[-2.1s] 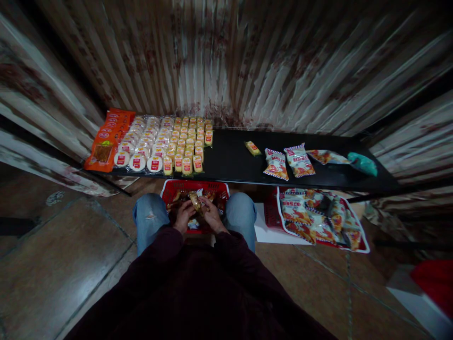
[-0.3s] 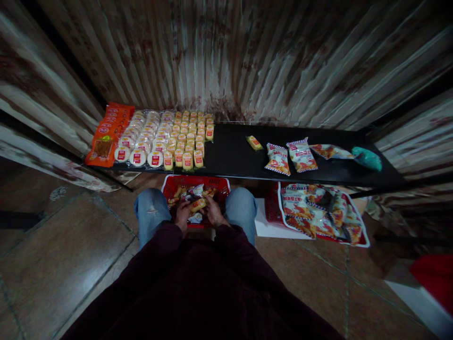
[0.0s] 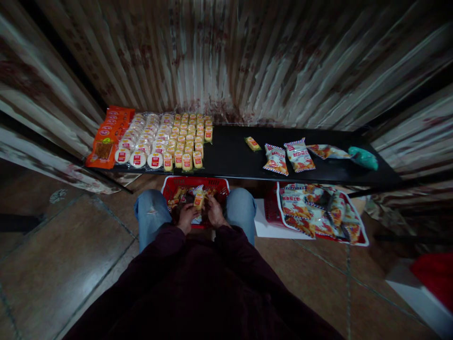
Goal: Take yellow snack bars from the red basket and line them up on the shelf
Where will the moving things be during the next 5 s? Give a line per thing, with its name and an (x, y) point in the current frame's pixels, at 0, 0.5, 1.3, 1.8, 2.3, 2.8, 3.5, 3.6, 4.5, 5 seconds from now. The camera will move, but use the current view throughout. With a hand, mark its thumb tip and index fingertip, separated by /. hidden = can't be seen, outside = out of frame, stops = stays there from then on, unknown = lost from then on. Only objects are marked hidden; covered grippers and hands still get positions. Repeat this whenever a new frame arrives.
yellow snack bar with red label: (199, 199) (201, 199) (199, 201) (197, 201) (197, 202) (198, 203) (199, 199) (201, 198) (205, 196) (209, 187)
left hand: (198, 206)/(195, 204) (202, 207)/(200, 203) (202, 204)/(202, 202) (199, 205)/(198, 200) (194, 202)/(197, 199) (195, 202)/(195, 201) (199, 203)/(198, 197) (200, 204)/(199, 197) (204, 204)/(203, 196) (205, 197)/(208, 187)
right hand: (208, 196)/(205, 196) (205, 202)/(205, 198) (204, 203)/(203, 201) (204, 203)/(203, 200) (204, 203)/(202, 199) (201, 204)/(198, 202) (203, 201)/(200, 200) (204, 200)/(200, 200) (205, 201)/(206, 195) (211, 193)/(212, 188)

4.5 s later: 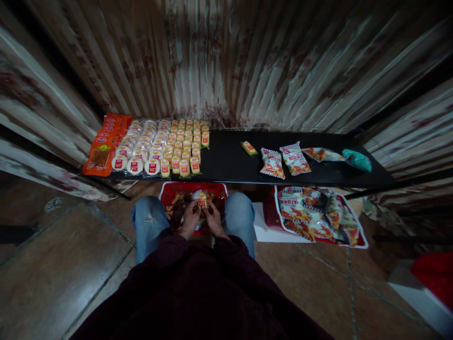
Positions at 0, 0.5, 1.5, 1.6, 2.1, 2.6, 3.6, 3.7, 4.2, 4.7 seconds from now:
yellow snack bar with red label: (202, 201) (207, 193) (212, 164) (213, 162) (209, 153) (208, 148) stops
left hand: (202, 210)/(201, 201) (203, 202)/(205, 193) (209, 177)/(212, 167) (210, 174)/(212, 165) (212, 161)/(213, 155) (214, 156)/(212, 151) (214, 153)/(212, 149) (214, 153)/(211, 150) (214, 153)/(211, 149) (216, 170)/(217, 165)
right hand: (203, 207)/(204, 201) (209, 199)/(210, 193) (214, 171)/(215, 165) (213, 168)/(215, 163) (212, 160)/(211, 155) (212, 153)/(211, 148) (212, 153)/(209, 149) (212, 153)/(211, 146) (212, 153)/(210, 145) (216, 169)/(210, 163)

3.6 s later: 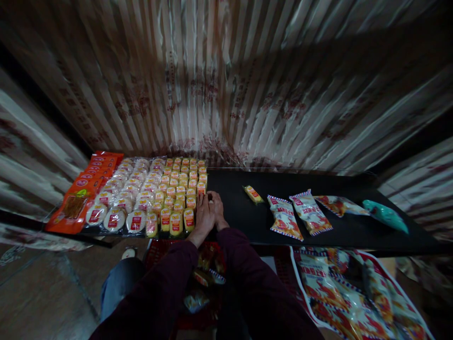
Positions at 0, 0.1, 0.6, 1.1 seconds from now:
left hand: (211, 203)/(208, 195) (211, 203)/(208, 196) (211, 203)/(207, 194) (214, 227)/(214, 218)
right hand: (208, 201)/(205, 194) (208, 200)/(207, 191) (208, 200)/(207, 188) (213, 223)/(206, 214)

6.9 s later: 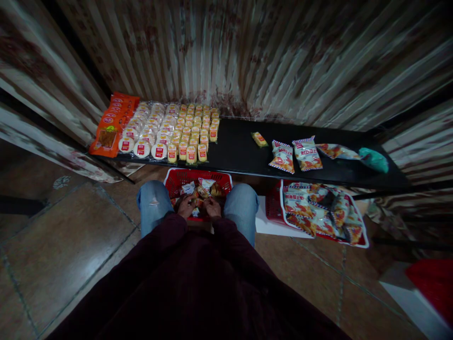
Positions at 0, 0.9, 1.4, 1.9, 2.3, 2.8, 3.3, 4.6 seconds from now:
yellow snack bar with red label: (199, 202) (202, 189) (207, 185) (205, 184) (206, 185) (205, 187) (205, 189) (209, 185)
left hand: (195, 205)/(197, 199) (198, 191)/(198, 187) (203, 188)/(204, 184) (208, 188)/(206, 184) (205, 188)/(202, 185) (205, 191)/(204, 187) (205, 193)/(204, 189) (206, 192)/(206, 185)
right hand: (204, 198)/(203, 200) (206, 194)/(206, 189) (214, 191)/(212, 185) (212, 191)/(210, 185) (213, 192)/(211, 186) (213, 193)/(211, 186) (210, 192)/(206, 187) (209, 191)/(210, 187)

